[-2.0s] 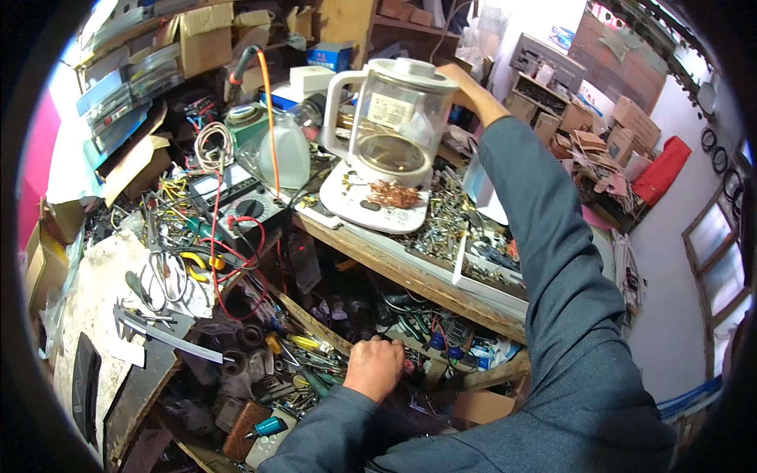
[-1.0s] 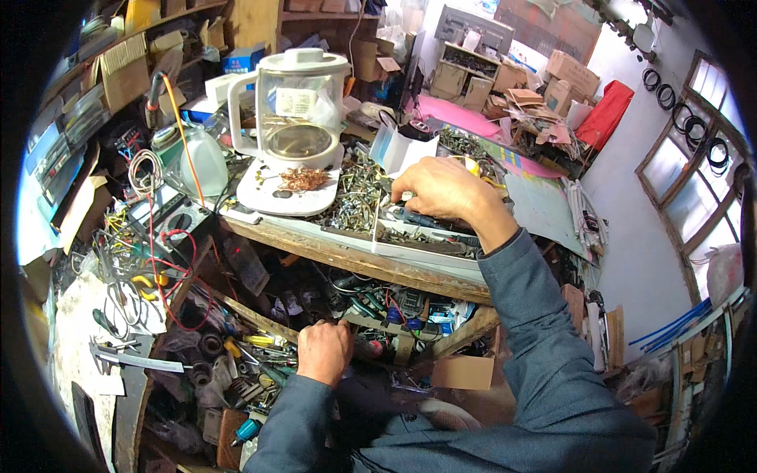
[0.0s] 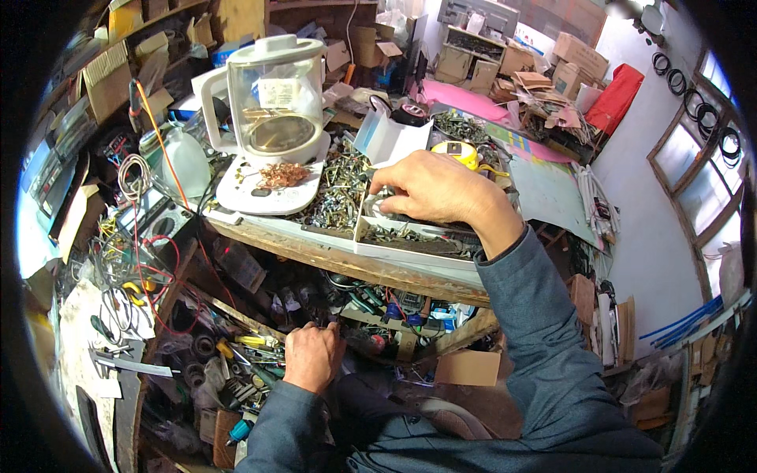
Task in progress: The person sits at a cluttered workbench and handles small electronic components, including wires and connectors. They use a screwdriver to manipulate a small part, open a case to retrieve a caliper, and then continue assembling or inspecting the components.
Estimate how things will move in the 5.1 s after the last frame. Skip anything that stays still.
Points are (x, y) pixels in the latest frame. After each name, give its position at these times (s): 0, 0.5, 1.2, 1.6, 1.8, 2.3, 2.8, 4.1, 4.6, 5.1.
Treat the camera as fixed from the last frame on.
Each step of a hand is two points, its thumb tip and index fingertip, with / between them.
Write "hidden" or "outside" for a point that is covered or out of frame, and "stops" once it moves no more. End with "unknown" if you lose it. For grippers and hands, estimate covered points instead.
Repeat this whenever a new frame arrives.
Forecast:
right hand: (391, 198)/(386, 195) (399, 183)/(396, 181) (391, 189)/(393, 179) (393, 184)/(398, 172) (394, 182)/(399, 169) (394, 174)/(392, 164) (392, 165)/(397, 179) (397, 175)/(391, 165) (415, 176)/(409, 173) (414, 189)/(412, 190)

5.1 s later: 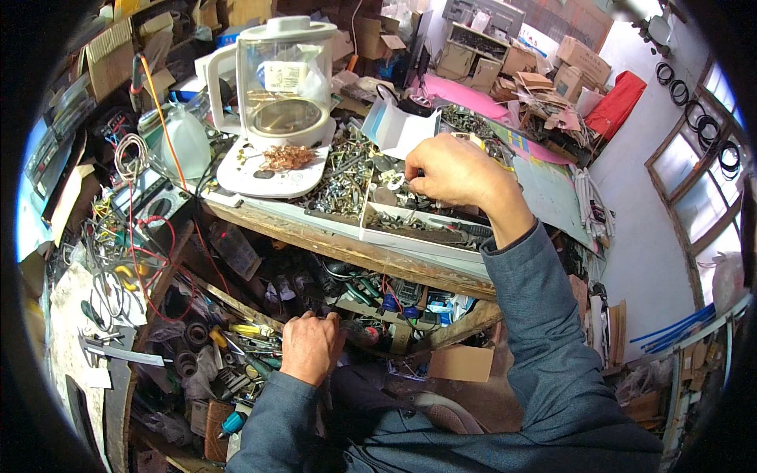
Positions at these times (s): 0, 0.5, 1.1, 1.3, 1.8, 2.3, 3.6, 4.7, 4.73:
right hand: (420, 178)/(418, 179) (413, 178)/(408, 177) (398, 155)/(405, 151) (397, 150)/(401, 156) (399, 166)/(395, 165) (398, 188)/(391, 181) (418, 194)/(412, 191) (410, 188)/(412, 187) (410, 187)/(412, 187)

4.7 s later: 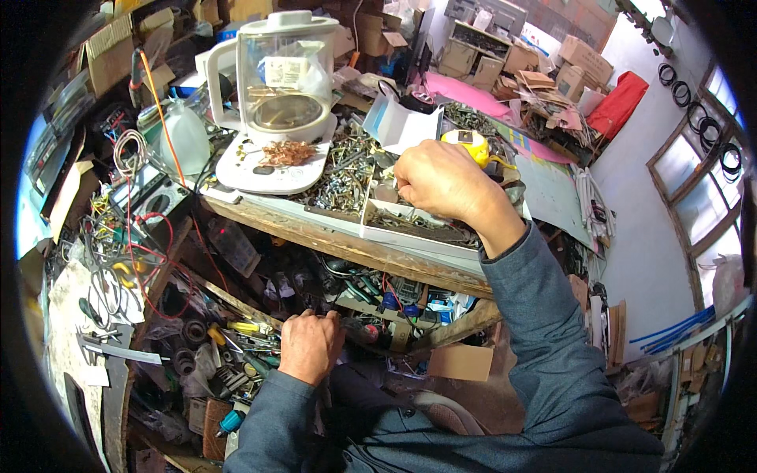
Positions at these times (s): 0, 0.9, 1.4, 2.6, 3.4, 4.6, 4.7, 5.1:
right hand: (413, 184)/(414, 184) (415, 163)/(415, 165) (408, 168)/(409, 170) (416, 173)/(415, 171) (463, 71)/(460, 92) (414, 174)/(418, 171) (413, 168)/(419, 165) (422, 104)/(414, 116)

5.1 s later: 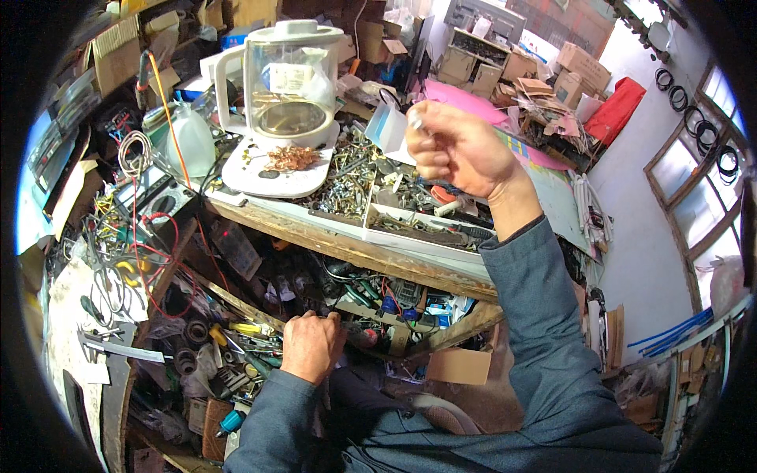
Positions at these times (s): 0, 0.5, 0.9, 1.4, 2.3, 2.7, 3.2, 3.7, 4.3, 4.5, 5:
white cylindrical connector: (416, 123) hidden hidden hidden (436, 124) hidden hidden hidden hidden hidden hidden
right hand: (424, 113)/(417, 124) (474, 91)/(463, 93) (395, 174)/(392, 172) (400, 178)/(398, 177) (432, 114)/(430, 128) (399, 146)/(398, 146) (389, 189)/(393, 180) (400, 180)/(410, 174) (390, 196)/(386, 185) (384, 199)/(383, 190) (390, 188)/(393, 181)

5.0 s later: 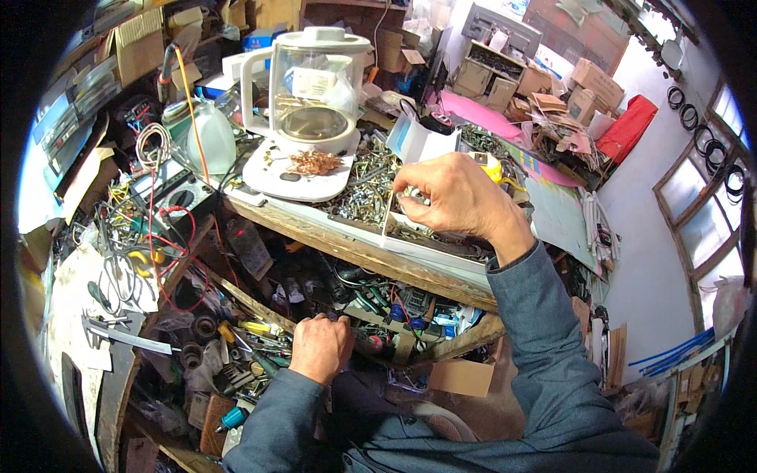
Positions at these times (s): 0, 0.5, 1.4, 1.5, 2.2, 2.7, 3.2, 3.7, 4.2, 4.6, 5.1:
white cylindrical connector: hidden hidden (287, 360) (262, 408) outside outside outside outside outside stops
left hand: (355, 336)/(339, 331) (349, 334)/(336, 331) (339, 376)/(322, 354) (296, 420)/(265, 391) outside outside outside outside outside stops
right hand: (406, 198)/(409, 191) (405, 199)/(409, 191) (292, 358)/(276, 351) (270, 411)/(262, 397) outside (254, 466)/(247, 465) (254, 459)/(248, 457) stops

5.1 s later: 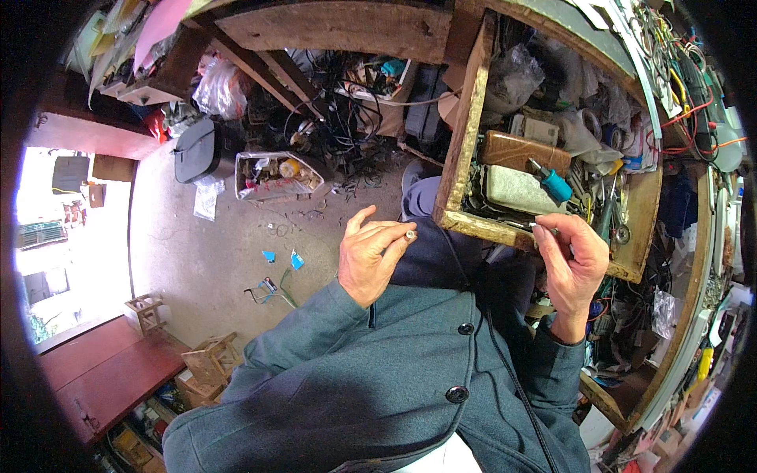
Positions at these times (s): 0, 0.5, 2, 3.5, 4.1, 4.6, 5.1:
white cylindrical connector: (410, 235) (381, 216) hidden (537, 135) hidden hidden hidden
slim dark tool with silver tip: (518, 223) (518, 223) hidden (522, 241) (514, 224) (526, 189) (523, 211)
left hand: (406, 240)/(413, 229) (385, 222)/(389, 220) (548, 132)/(570, 144) (557, 106)/(562, 105) (569, 104)/(572, 114) (558, 198)/(547, 174) (517, 211)/(516, 186)
right hand: (539, 229)/(544, 222) (539, 231)/(544, 225) (558, 174)/(569, 169) (559, 238)/(558, 230) (559, 224)/(557, 213) (549, 190)/(555, 177) (574, 229)/(574, 230)

